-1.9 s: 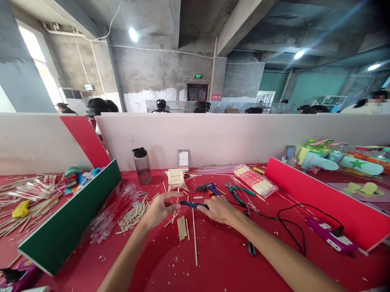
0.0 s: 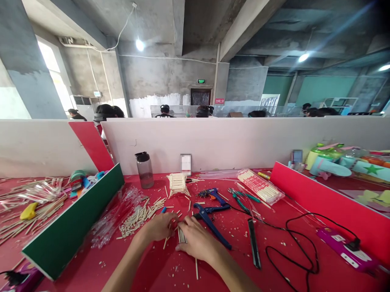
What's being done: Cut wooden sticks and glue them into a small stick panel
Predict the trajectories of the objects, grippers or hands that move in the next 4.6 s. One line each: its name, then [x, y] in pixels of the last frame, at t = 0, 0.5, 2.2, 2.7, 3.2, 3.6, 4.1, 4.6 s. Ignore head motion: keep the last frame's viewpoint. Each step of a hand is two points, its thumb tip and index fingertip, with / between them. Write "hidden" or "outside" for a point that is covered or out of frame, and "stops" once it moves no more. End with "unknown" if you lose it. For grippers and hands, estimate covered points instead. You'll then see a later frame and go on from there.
left hand: [169, 233]/[178, 226] [171, 235]/[175, 231] [170, 237]/[175, 227] [170, 246]/[179, 222] [172, 255]/[178, 220] [173, 252]/[180, 218] [172, 253]/[179, 218] [177, 238]/[177, 206]
right hand: [176, 248]/[177, 232] [190, 228]/[182, 218] unknown

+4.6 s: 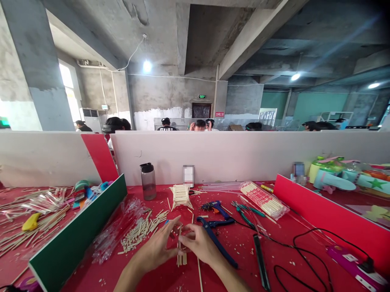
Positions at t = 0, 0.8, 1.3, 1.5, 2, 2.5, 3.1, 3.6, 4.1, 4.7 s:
short wooden sticks held side by side: [180, 238] [188, 233] [188, 232] [187, 233] [190, 231] [191, 231] [189, 236] [192, 233] [192, 236] [187, 237]
left hand: [181, 253]/[181, 217] [190, 249]/[189, 216] [188, 247]/[188, 215] [188, 249]/[188, 216] [177, 237]/[183, 221] [183, 275]/[186, 231] [180, 267]/[185, 229] [181, 265]/[186, 229] [184, 262]/[186, 227] [186, 249]/[188, 219]
right hand: [177, 236]/[178, 232] [184, 231]/[184, 231] [184, 229]/[186, 229] [184, 229]/[185, 229] [185, 226]/[187, 224] [186, 227]/[189, 219] [184, 231]/[185, 224] [187, 230]/[188, 222] [187, 232]/[187, 224] [183, 232]/[184, 228]

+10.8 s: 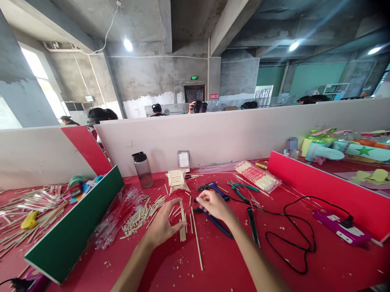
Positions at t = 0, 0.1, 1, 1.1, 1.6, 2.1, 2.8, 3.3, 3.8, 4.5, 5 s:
blue hot glue gun: [211, 186] [211, 186] [212, 187] [212, 187] [214, 176] [211, 186] [203, 196] [201, 196] [201, 199] stops
right hand: [194, 199]/[198, 203] [205, 200]/[212, 205] [219, 192]/[222, 190] [218, 192]/[221, 190] [221, 185]/[220, 183] [210, 194]/[211, 195] [199, 199]/[199, 203] [199, 199]/[200, 201] [198, 203]/[200, 205] stops

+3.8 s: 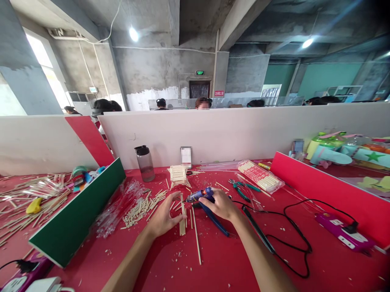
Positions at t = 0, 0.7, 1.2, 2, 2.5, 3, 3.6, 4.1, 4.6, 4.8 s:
blue hot glue gun: [203, 195] [203, 194] [203, 196] [203, 198] [203, 199] [203, 199] [206, 191] [216, 186] stops
right hand: [200, 198]/[201, 201] [200, 198]/[203, 201] [200, 200]/[201, 202] [200, 201]/[201, 203] [200, 203]/[202, 204] [201, 204]/[201, 204] [209, 202]/[209, 199] [220, 192]/[224, 188] [223, 190]/[225, 189] [223, 186]/[224, 182]

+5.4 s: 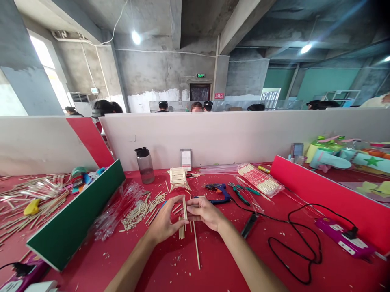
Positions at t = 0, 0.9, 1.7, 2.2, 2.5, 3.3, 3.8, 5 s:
short wooden sticks held side by side: [185, 209] [185, 208] [186, 209] [184, 209] [182, 207] [183, 206] [183, 206] [194, 196]
left hand: [187, 221]/[183, 197] [187, 222]/[183, 196] [189, 223]/[182, 195] [187, 221]/[182, 195] [184, 218]/[181, 194] [185, 218]/[185, 193] [186, 217]/[179, 191] [186, 180]/[192, 163]

